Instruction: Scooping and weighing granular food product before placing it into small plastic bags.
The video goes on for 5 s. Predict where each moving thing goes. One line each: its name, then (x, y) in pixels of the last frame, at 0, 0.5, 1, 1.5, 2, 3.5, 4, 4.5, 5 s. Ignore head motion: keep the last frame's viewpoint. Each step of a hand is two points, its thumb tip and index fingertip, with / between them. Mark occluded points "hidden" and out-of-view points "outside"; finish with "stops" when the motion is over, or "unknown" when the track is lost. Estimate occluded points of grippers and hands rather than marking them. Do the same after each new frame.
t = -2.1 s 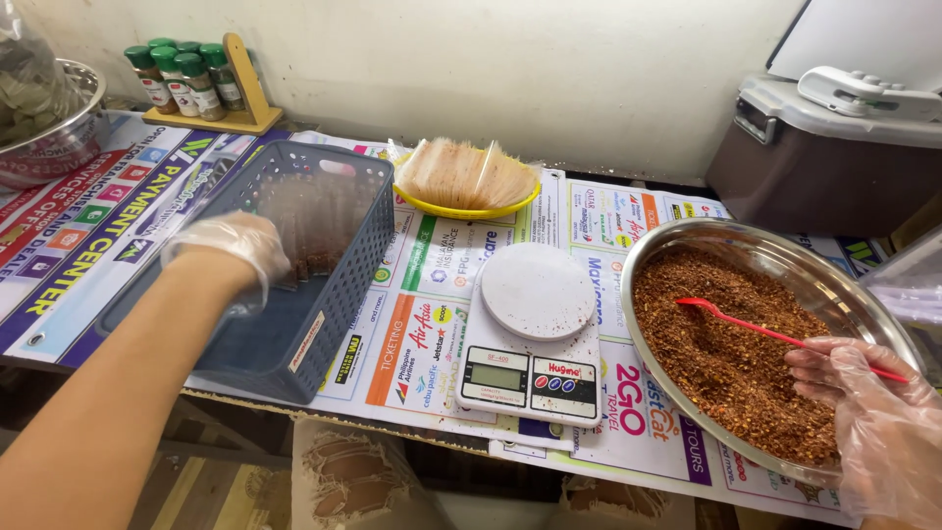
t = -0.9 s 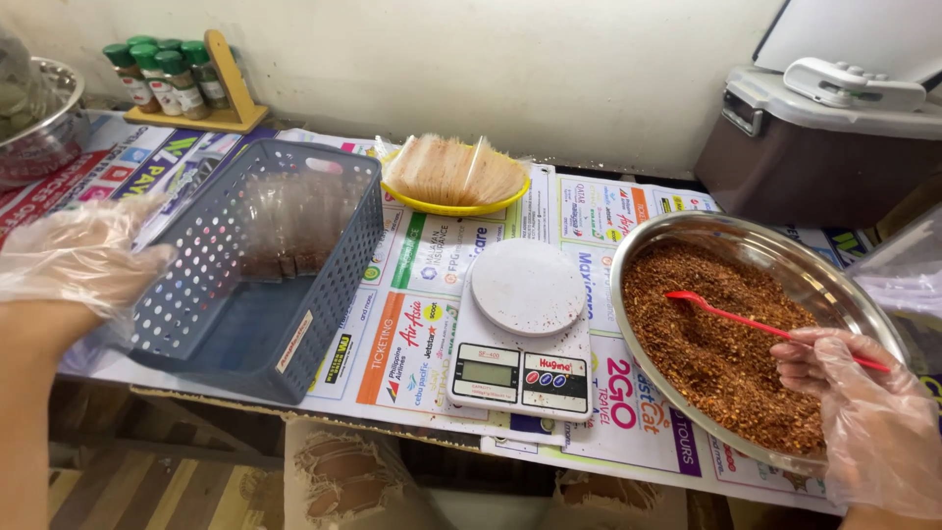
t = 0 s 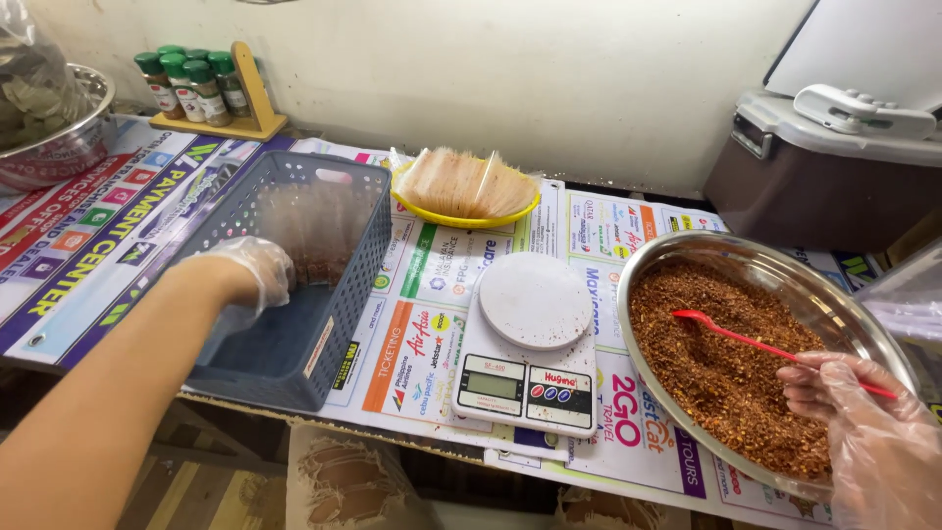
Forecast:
red long-handled plastic spoon: (776, 350) (781, 351) (776, 350) (777, 346) (778, 347) (776, 345) (777, 348) (828, 351) (709, 387)
small empty clear plastic bag: hidden hidden hidden hidden (489, 170) (475, 271) (475, 287) (493, 266) (515, 292)
left hand: (275, 300)/(281, 296) (421, 197)/(434, 184) (517, 193)/(509, 194) (498, 216)/(503, 191) (514, 211)/(505, 183) (472, 245)/(491, 244) (443, 263)/(467, 231) (525, 266)/(514, 248) (536, 292)/(529, 276)
right hand: (827, 370)/(796, 356) (832, 366)/(807, 360) (824, 366)/(798, 360) (825, 363)/(801, 355) (824, 363)/(799, 356) (824, 361)/(801, 355) (826, 362)/(803, 357) (906, 387)/(872, 378) (795, 447)/(767, 412)

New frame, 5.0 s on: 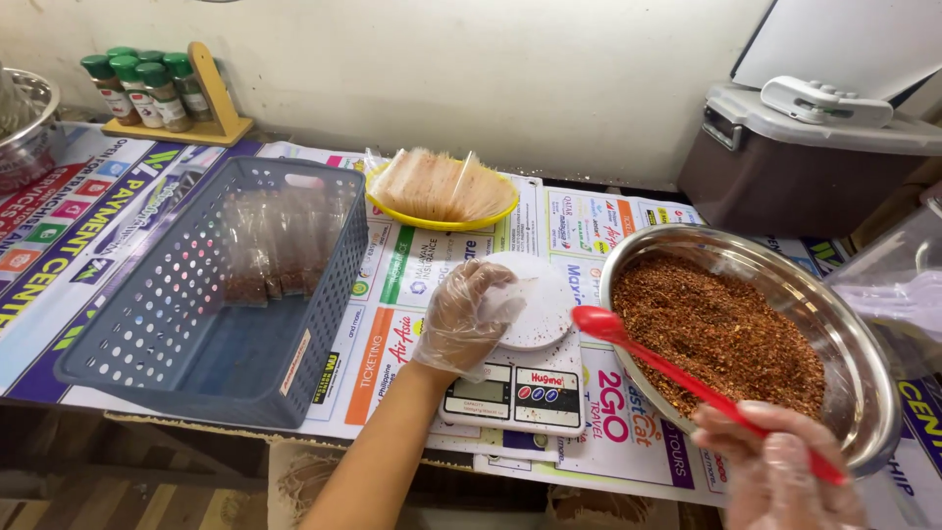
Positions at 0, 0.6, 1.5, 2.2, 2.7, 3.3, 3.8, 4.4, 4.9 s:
red long-handled plastic spoon: (696, 387) (573, 357) (641, 368) (562, 354) (773, 365) (645, 390) (558, 366) (700, 374) (765, 393)
left hand: (519, 296)/(511, 281) (521, 302)/(518, 289) (530, 312)/(512, 293) (534, 320)/(515, 298) (539, 338)/(514, 290) (519, 326)/(517, 296) (518, 321)/(522, 304) (493, 283)/(511, 290) (494, 282)/(508, 291)
right hand: (783, 445)/(755, 410) (616, 397)/(598, 373) (716, 417)/(690, 390) (607, 382)/(587, 360) (859, 422)/(829, 392) (701, 463)/(685, 416) (588, 405)/(578, 378) (782, 422)/(759, 389) (807, 395)/(779, 392)

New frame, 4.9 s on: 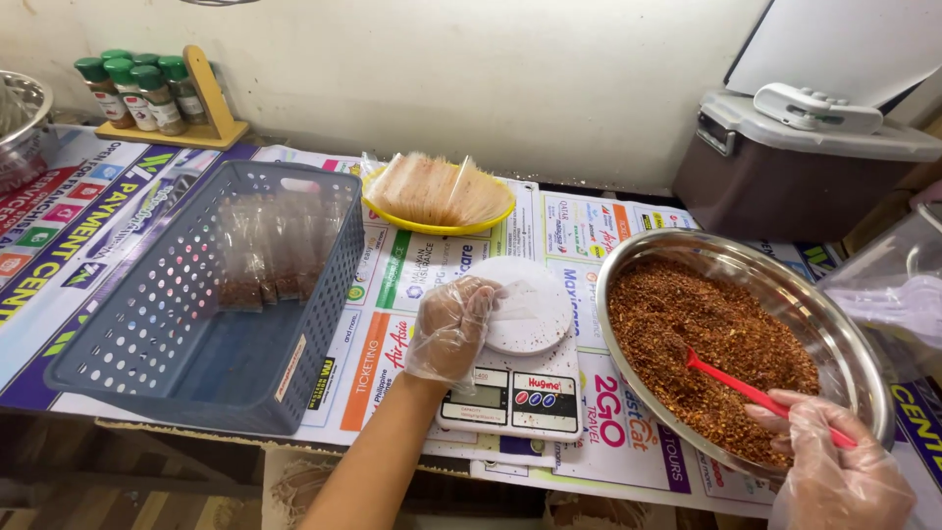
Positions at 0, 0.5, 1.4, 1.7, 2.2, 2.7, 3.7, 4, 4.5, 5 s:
red long-handled plastic spoon: (760, 397) (732, 376) (768, 379) (782, 373) (834, 386) (697, 387) (706, 356) (810, 378) (730, 383) (836, 403)
right hand: (800, 400)/(773, 397) (764, 369)/(738, 376) (800, 372)/(789, 373) (850, 386)/(811, 379) (913, 425)/(876, 400) (699, 397)/(685, 378) (705, 369)/(701, 349) (847, 373)/(829, 379) (753, 396)/(728, 383) (892, 404)/(875, 412)

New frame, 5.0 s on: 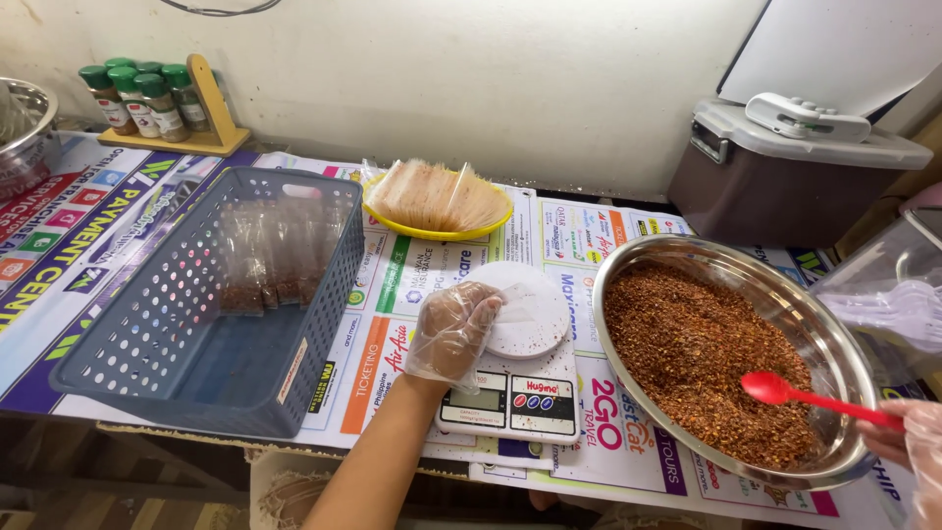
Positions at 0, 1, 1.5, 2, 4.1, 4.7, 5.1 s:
red long-handled plastic spoon: (827, 402) (856, 379) (750, 352) (774, 412) (802, 369) (756, 391) (824, 383)
right hand: (882, 402)/(866, 410) outside/(903, 378) (781, 354)/(755, 349) (810, 416)/(784, 410) (809, 371)/(827, 396) (778, 398)/(755, 396) (859, 379)/(835, 391)

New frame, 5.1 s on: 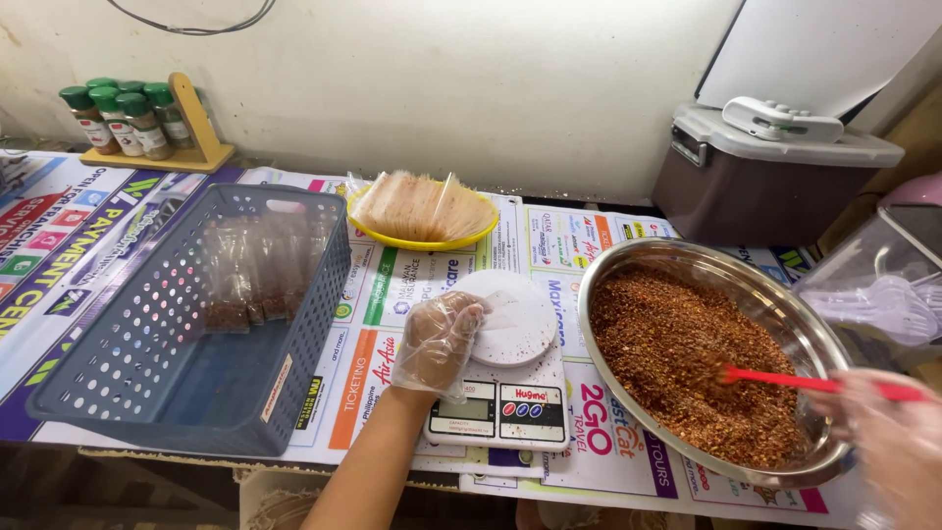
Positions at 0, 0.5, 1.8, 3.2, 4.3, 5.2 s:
red long-handled plastic spoon: (814, 383) (794, 369) (817, 421) (769, 360) (710, 290) (748, 245)
right hand: (848, 378)/(825, 390) (843, 373)/(816, 366) (842, 421)/(824, 414) (791, 362)/(765, 353) (711, 267)/(708, 294) (757, 227)/(745, 242)

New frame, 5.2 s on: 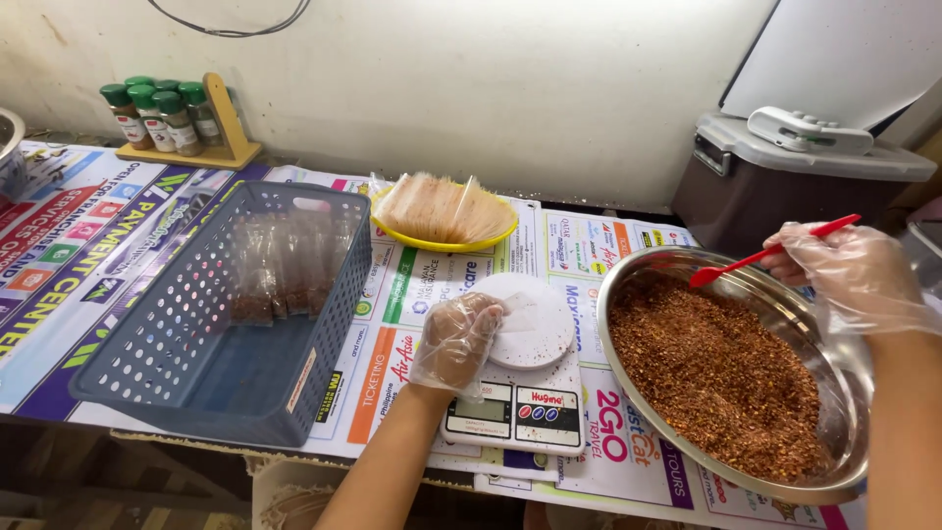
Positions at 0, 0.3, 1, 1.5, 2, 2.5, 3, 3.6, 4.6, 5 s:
red long-handled plastic spoon: (770, 252) (742, 285) (660, 340) (765, 322) (772, 321) (854, 367) (764, 348) (773, 403) (786, 392) (788, 391)
right hand: (780, 234)/(768, 248) (753, 261)/(738, 285) (672, 328)/(680, 355) (776, 301)/(743, 330) (777, 308)/(751, 326) (854, 361)/(846, 365) (761, 345)/(741, 346) (778, 402)/(756, 398) (784, 381)/(772, 388) (768, 395)/(759, 386)

